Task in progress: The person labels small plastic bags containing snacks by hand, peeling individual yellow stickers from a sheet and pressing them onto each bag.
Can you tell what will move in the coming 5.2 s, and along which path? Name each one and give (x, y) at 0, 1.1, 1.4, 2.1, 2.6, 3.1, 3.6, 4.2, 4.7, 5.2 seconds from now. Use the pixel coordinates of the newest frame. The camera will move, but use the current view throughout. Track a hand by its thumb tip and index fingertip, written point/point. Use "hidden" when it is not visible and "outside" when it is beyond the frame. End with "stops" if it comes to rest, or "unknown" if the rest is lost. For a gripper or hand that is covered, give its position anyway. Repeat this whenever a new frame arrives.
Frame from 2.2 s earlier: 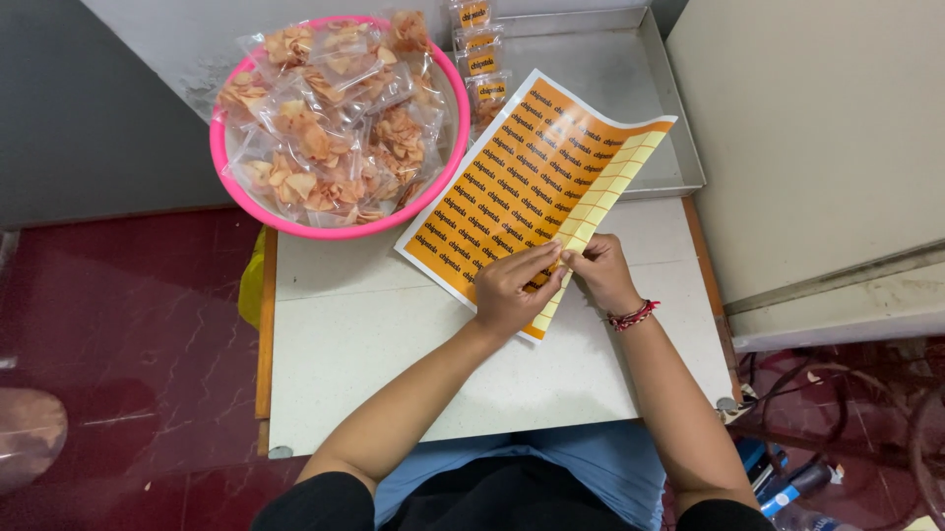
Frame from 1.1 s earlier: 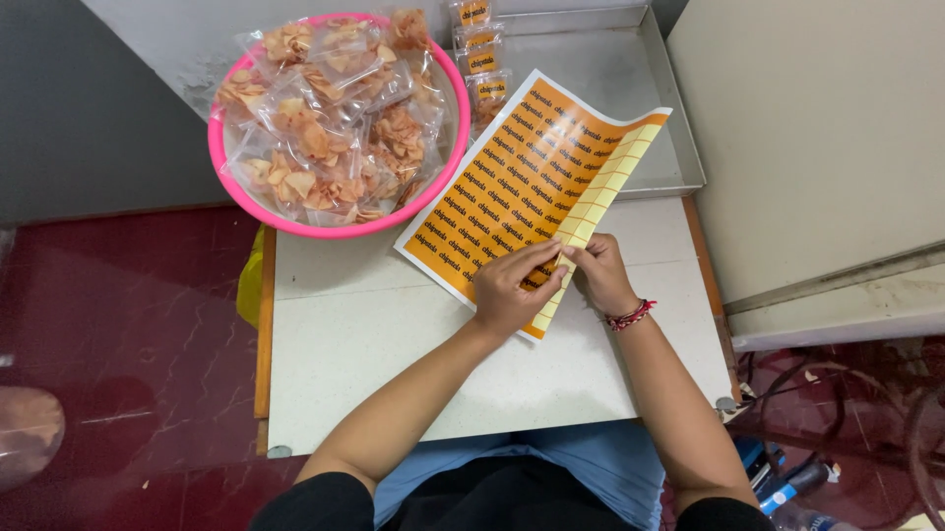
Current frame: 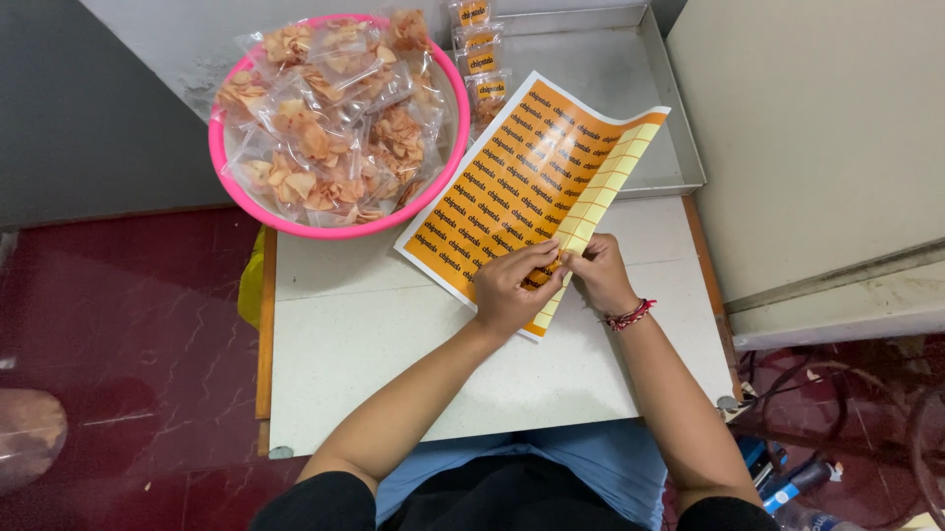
yellow sticker sheet: (524, 198) (525, 199) (524, 199) (525, 198) (523, 200) (524, 200) (525, 199) (529, 199) (543, 207) (532, 223)
yellow label sticker: hidden (553, 262) (554, 262) (555, 260) (555, 262) (554, 260) (554, 257) (547, 248) (522, 231) (546, 265)
left hand: (569, 267)/(559, 255) (557, 258)/(560, 254) (555, 258)/(559, 254) (558, 259)/(560, 257) (556, 259)/(560, 256) (552, 256)/(554, 254) (551, 254)/(546, 261) (539, 245)/(538, 253) (515, 232)/(511, 235) (544, 263)/(528, 282)
right hand: (550, 252)/(557, 264) (552, 252)/(552, 253) (550, 258)/(549, 252) (551, 253)/(556, 256) (551, 249)/(554, 253) (553, 249)/(553, 250) (556, 250)/(554, 252) (556, 254)/(548, 250) (630, 220)/(666, 199) (548, 245)/(546, 260)

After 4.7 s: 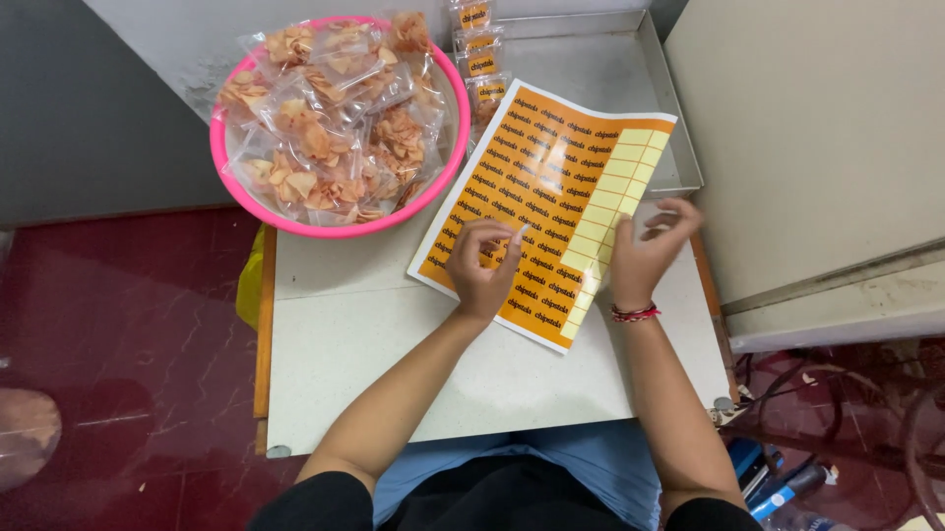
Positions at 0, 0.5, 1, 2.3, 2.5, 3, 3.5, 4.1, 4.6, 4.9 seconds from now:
yellow sticker sheet: (542, 209) (534, 227) stops
yellow label sticker: (521, 233) (545, 267) (551, 270) (420, 39) (419, 33) (522, 84) (564, 115) (591, 121) (596, 112) (557, 142)
small clear snack bag: (397, 136) (397, 136) (397, 136) (381, 131) (381, 123) (486, 184) (524, 226) (519, 202) (554, 178) (523, 247)
left hand: (515, 233)/(511, 236) (543, 264)/(528, 283) (549, 266)/(542, 280) (525, 263)/(500, 274) (523, 262)/(503, 273) (525, 244)/(511, 229) (532, 248)/(507, 256) (526, 233)/(515, 227) (458, 222)/(496, 196) (453, 220)/(508, 198)
right hand: (629, 222)/(664, 202) (547, 247)/(546, 261) (547, 249)/(547, 254) (415, 137)/(402, 82) (412, 123)/(412, 58) (511, 185)/(526, 105) (540, 201)/(557, 133) (548, 190)/(582, 136) (573, 197)/(593, 132) (552, 225)/(556, 159)

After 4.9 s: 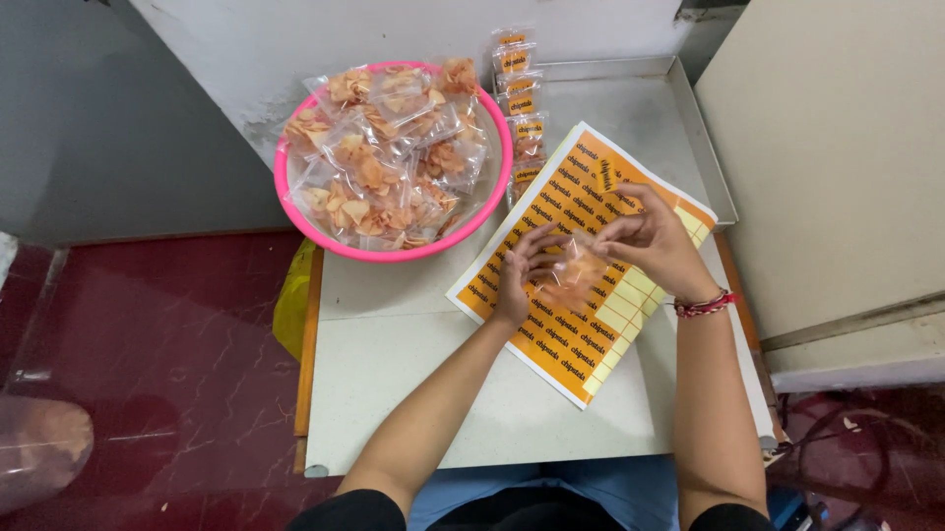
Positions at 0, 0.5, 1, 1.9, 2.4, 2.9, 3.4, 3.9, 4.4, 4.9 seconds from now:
yellow label sticker: (607, 176) (616, 184) (573, 238) (570, 246) (567, 248) stops
small clear snack bag: (573, 273) (571, 247) (563, 250) stops
left hand: (506, 247)/(555, 227) (563, 254)/(560, 249) (558, 244)/(539, 221) (560, 254)/(564, 259) (561, 251)/(562, 264) (561, 249)/(563, 265) (560, 249)/(559, 264) (555, 248)/(558, 263) stops
right hand: (601, 253)/(605, 190) (608, 224)/(616, 198) (584, 238)/(582, 244) (577, 247)/(577, 252) (578, 248)/(576, 254) (580, 250)/(579, 255) (573, 250)/(577, 254) (569, 250)/(576, 254) (568, 246)/(576, 248) (563, 248)/(579, 233)

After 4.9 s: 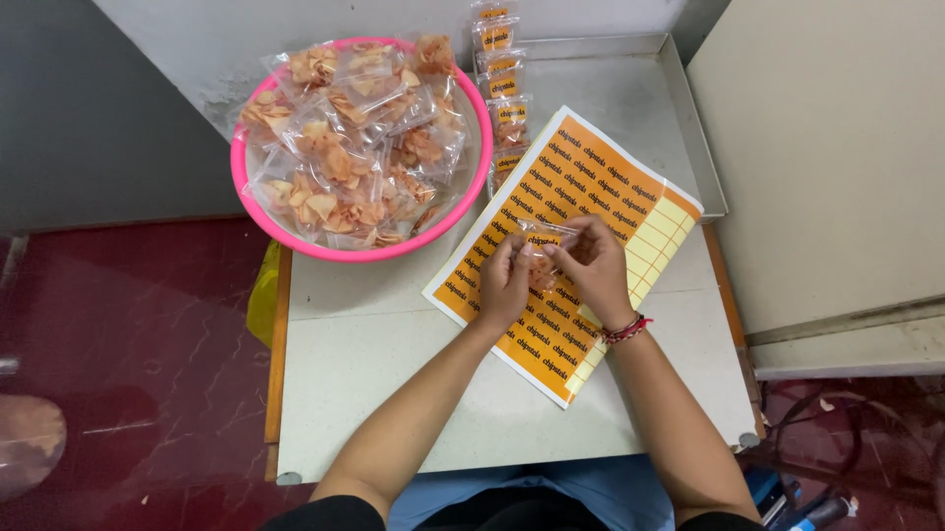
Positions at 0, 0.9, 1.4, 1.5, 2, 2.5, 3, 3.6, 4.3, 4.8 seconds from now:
right hand: (544, 246)/(561, 230) (555, 238)/(555, 243) (552, 244)/(551, 247) (549, 245)/(549, 249) (546, 248)/(546, 247) (547, 246)/(548, 246) (552, 243)/(550, 243) (549, 244)/(554, 235) (549, 247)/(556, 236) (556, 241)/(553, 226)

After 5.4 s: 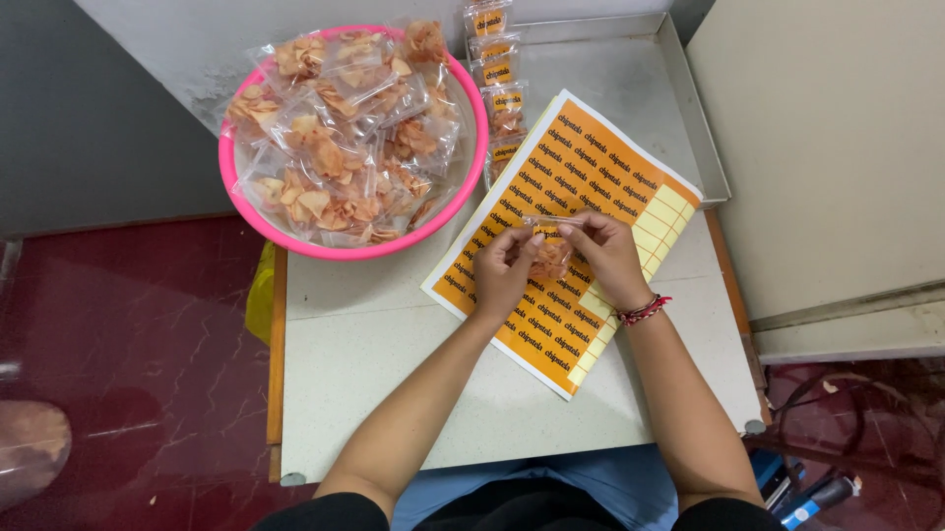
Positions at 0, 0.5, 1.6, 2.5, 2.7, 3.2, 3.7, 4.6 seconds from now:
left hand: (539, 233)/(541, 243) (528, 229)/(540, 248) (535, 230)/(535, 250) (549, 236)/(546, 237) (530, 232)/(540, 239) (519, 228)/(539, 240) (517, 226)/(538, 240) (542, 238)/(539, 240)
right hand: (561, 228)/(558, 226) (562, 223)/(555, 229) (545, 246)/(547, 230) (552, 234)/(556, 228) (554, 229)/(552, 232) (565, 220)/(556, 233) (544, 237)/(546, 227) (550, 244)/(548, 229)

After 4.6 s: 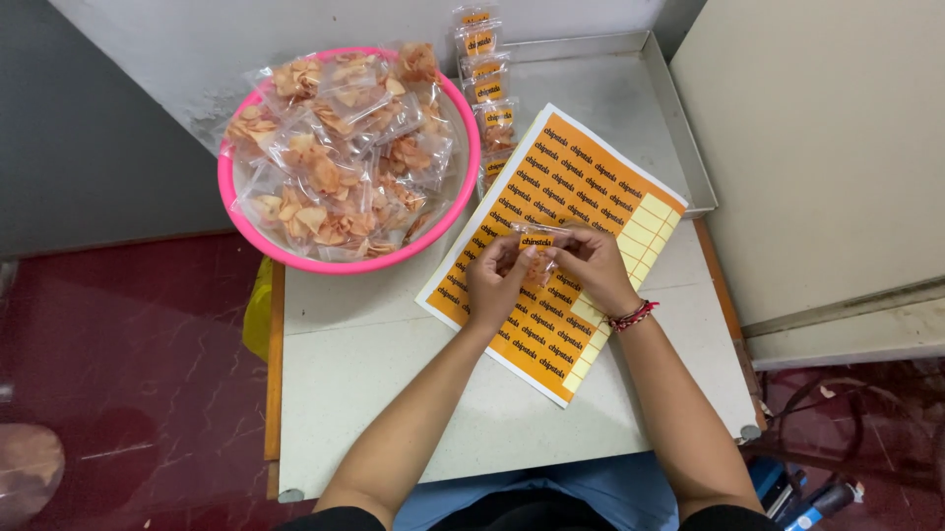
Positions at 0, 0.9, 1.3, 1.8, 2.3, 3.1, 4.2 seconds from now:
left hand: (534, 248)/(532, 251) (520, 244)/(531, 252) (534, 243)/(528, 259) (527, 241)/(529, 259) (513, 239)/(526, 262) (533, 244)/(532, 256) (507, 240)/(529, 260)

